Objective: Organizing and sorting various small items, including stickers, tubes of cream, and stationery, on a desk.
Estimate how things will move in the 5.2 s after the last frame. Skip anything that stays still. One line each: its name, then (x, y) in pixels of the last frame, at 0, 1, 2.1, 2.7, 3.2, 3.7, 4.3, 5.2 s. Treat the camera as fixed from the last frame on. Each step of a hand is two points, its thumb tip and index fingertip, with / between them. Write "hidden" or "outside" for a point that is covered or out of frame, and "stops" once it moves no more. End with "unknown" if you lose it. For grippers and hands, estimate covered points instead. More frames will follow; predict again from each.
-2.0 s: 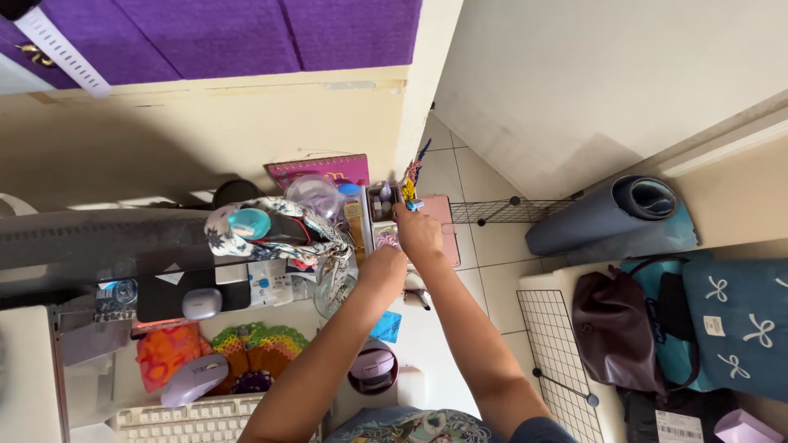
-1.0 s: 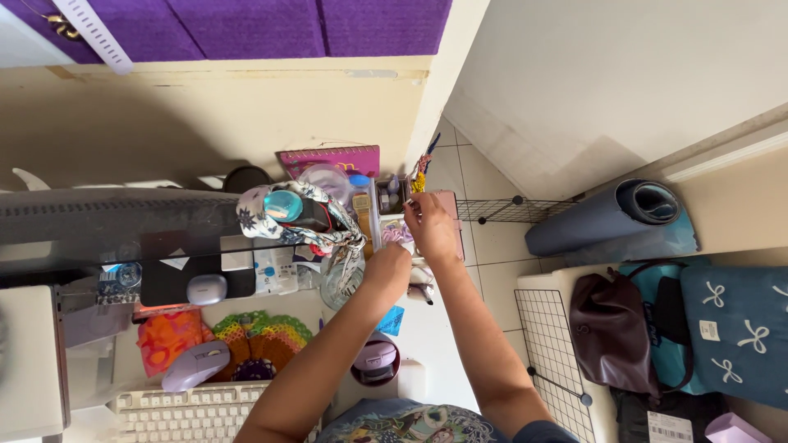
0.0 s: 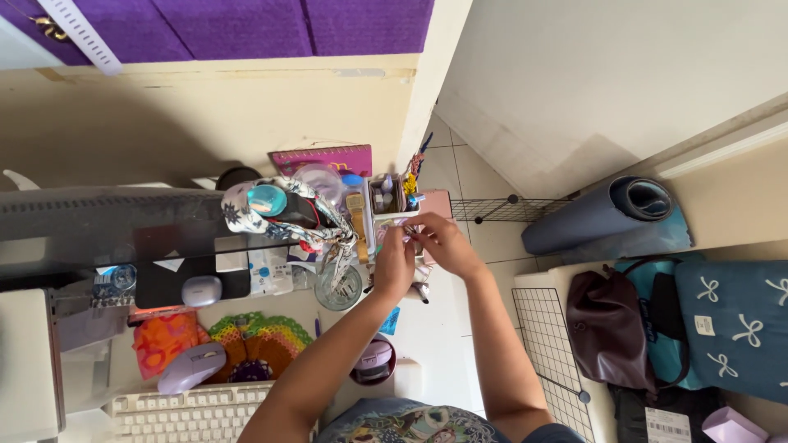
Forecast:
small dark metal clip: (412, 230) (395, 213) (386, 200) (416, 215) hidden hidden hidden (418, 232)
left hand: (409, 242)/(404, 229) (401, 230)/(391, 217) (407, 242)/(385, 219) (409, 239)/(398, 222) (415, 241)/(413, 237) stops
right hand: (417, 237)/(407, 223) (406, 214)/(390, 200) (377, 209)/(385, 196) (413, 222)/(414, 206) (420, 209)/(412, 195) (413, 196)/(411, 183) (412, 204)/(416, 188) (421, 233)/(417, 217)

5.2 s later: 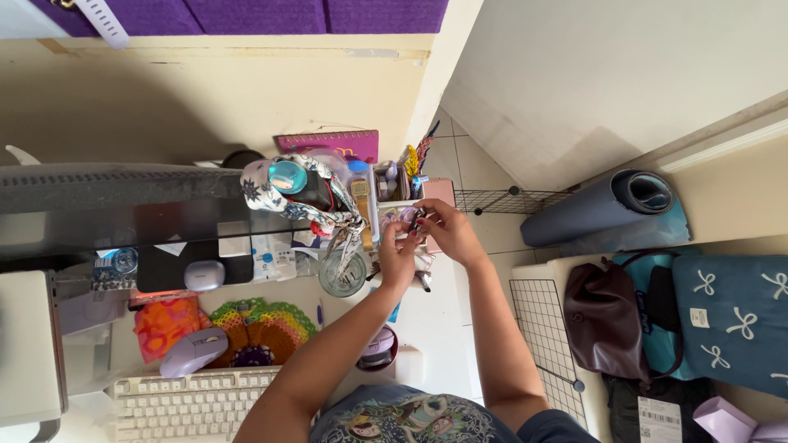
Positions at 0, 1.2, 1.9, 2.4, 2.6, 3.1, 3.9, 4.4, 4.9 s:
small dark metal clip: (419, 220) (408, 176) (405, 173) (403, 177) (402, 179) (398, 181) (395, 181) (398, 187) hidden
left hand: (414, 231)/(411, 226) (411, 228)/(403, 212) (418, 225)/(399, 202) (416, 227)/(396, 202) (419, 225)/(396, 201) (416, 216)/(394, 187) (412, 208)/(395, 192) (416, 220)/(395, 194) (402, 184)/(403, 179)
right hand: (422, 221)/(418, 205) (407, 179)/(404, 162) (408, 181)/(407, 160) (407, 182)/(408, 164) (407, 184)/(404, 167) (407, 185)/(395, 163) (403, 184)/(394, 165) (402, 188)/(396, 175) (407, 197)/(409, 177)

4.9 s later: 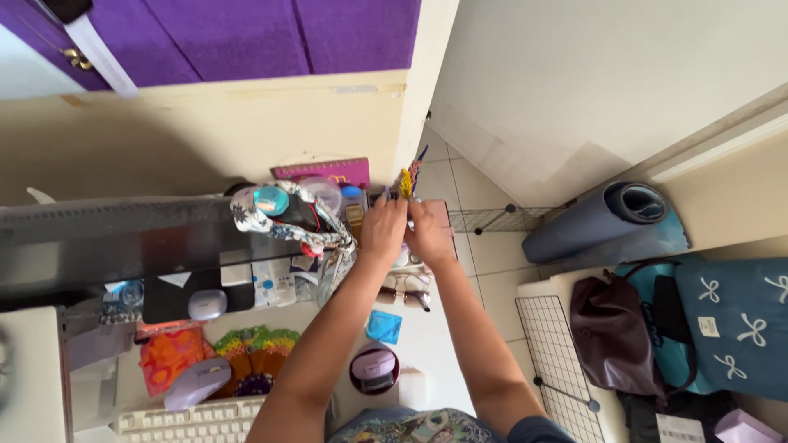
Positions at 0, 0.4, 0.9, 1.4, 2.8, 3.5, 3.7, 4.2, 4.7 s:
flat pinkish sticker pack: hidden hidden hidden hidden (402, 205) (381, 199) (378, 200) (370, 221) (373, 214)
left hand: (399, 213)/(399, 208) (397, 220)/(399, 215) (395, 219)/(396, 217) (394, 222)/(395, 227) (403, 248)/(390, 232) (401, 259)/(399, 260) (418, 247)/(429, 241) (410, 280)/(408, 281) (409, 291)/(399, 272)
right hand: (405, 225)/(405, 206) (402, 234)/(403, 218) (409, 237)/(411, 224) (410, 236)/(413, 216) (413, 216)/(420, 216) (390, 208)/(394, 195) (384, 209)/(387, 199) (377, 224)/(372, 208) (387, 230)/(375, 209)

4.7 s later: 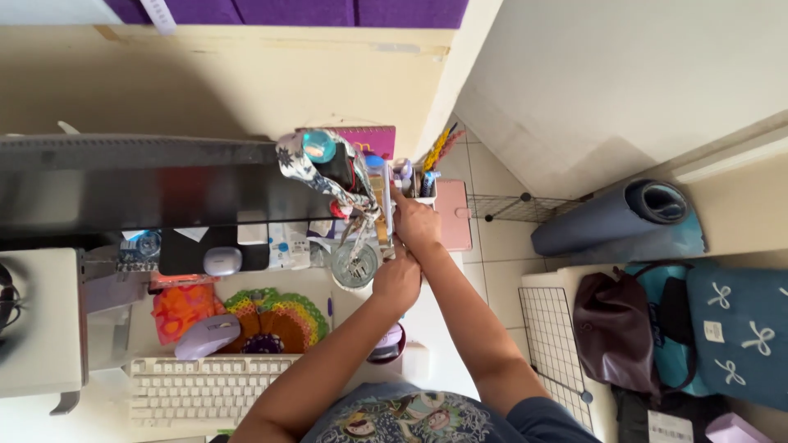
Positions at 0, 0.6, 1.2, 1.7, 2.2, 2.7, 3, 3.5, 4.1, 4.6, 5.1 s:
small white and yellow box: (252, 233) (252, 233) (252, 233) (236, 246) (324, 327) (444, 296) (421, 299) (422, 320) stops
white cream tube with dark blue cap and end: (297, 245) (297, 245) (297, 245) (297, 245) (297, 245) (297, 245) (297, 245) (297, 245) (297, 245) (277, 227) (298, 276)
white tube with light blue dots and black cap: (278, 246) (278, 246) (278, 246) (278, 246) (278, 246) (278, 246) (278, 246) (278, 246) (278, 246) (259, 223) (258, 224)
left hand: (417, 271)/(408, 253) (407, 293)/(401, 266) (271, 257)/(234, 244) (248, 264)/(214, 256) (285, 331)/(299, 327) (338, 339)/(347, 331) (335, 342)/(345, 335) (242, 323)/(240, 316) (255, 279)/(237, 260) (262, 267)/(262, 245) (254, 251)/(270, 239)
right hand: (400, 209)/(390, 186) (404, 241)/(403, 245) (305, 326)/(297, 322) (298, 326)/(295, 314) (337, 330)/(335, 318) (452, 315)/(460, 302) (384, 321)/(386, 301) (250, 308)/(252, 305) (287, 307)/(281, 317) (269, 262)/(270, 242) (300, 308)/(308, 292)

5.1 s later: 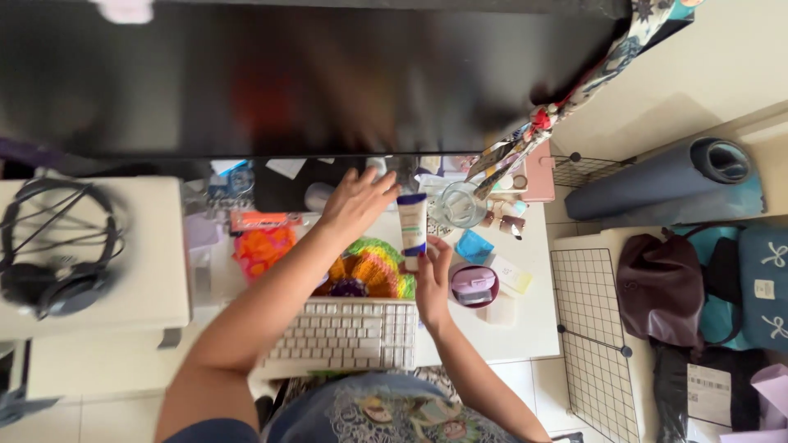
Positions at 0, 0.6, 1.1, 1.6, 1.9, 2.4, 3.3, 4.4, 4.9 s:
white cream tube with dark blue cap and end: (412, 224) (430, 252) (398, 286) (362, 271) (372, 228) (376, 225) (375, 243) (372, 289) (345, 360)
white tube with light blue dots and black cap: (377, 171) (391, 208) (373, 320) (373, 312) (386, 261) (385, 259) (385, 282) (381, 310) (358, 384)
left hand: (377, 196)/(390, 185) (386, 236)/(393, 235) (367, 339)/(369, 310) (369, 328)/(371, 312) (385, 271)/(384, 257) (386, 262)/(384, 251) (384, 288)/(378, 262) (381, 337)/(364, 314) (352, 413)/(327, 395)
right hand: (423, 253)/(427, 238) (444, 280)/(436, 260) (399, 330)/(397, 314) (386, 327)/(381, 309) (402, 250)/(403, 231) (418, 152)/(424, 136) (380, 199)/(386, 193) (401, 292)/(381, 269) (381, 337)/(361, 321)

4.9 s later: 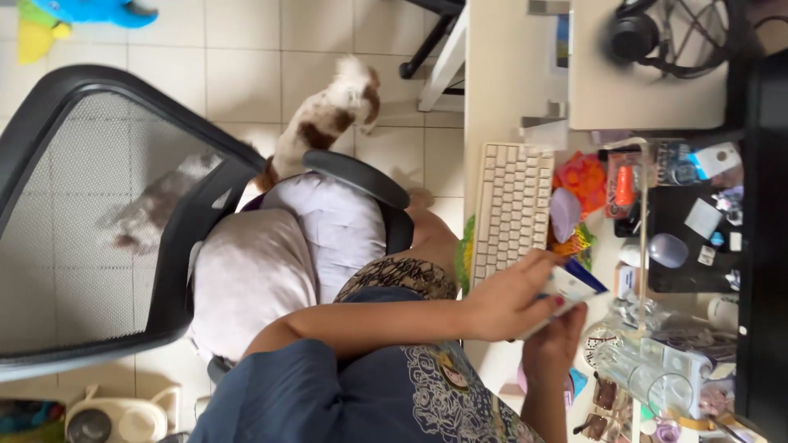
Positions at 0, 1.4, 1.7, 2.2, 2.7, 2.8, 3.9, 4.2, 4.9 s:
white cream tube with dark blue cap and end: (575, 284) (644, 277) (644, 272) (644, 293) (666, 343) (677, 338) (678, 344) (646, 309) (653, 312)
white tube with light blue dots and black cap: (553, 302) (621, 270) (623, 265) (628, 285) (650, 325) (661, 322) (662, 330) (641, 297) (656, 282)
left hand: (558, 305)/(560, 270) (642, 274)/(648, 270) (645, 270)/(649, 269) (653, 288)/(654, 285) (663, 331)/(693, 334) (673, 329)/(704, 337) (674, 335)/(693, 344) (660, 300)/(663, 304) (680, 276)/(682, 282)
right hand: (555, 313)/(570, 289) (669, 310)/(690, 316) (652, 311)/(647, 312) (679, 316)/(690, 315) (659, 378)/(669, 373) (665, 375)/(674, 370) (705, 359)/(716, 375) (702, 387)/(721, 401) (639, 323)/(648, 310)

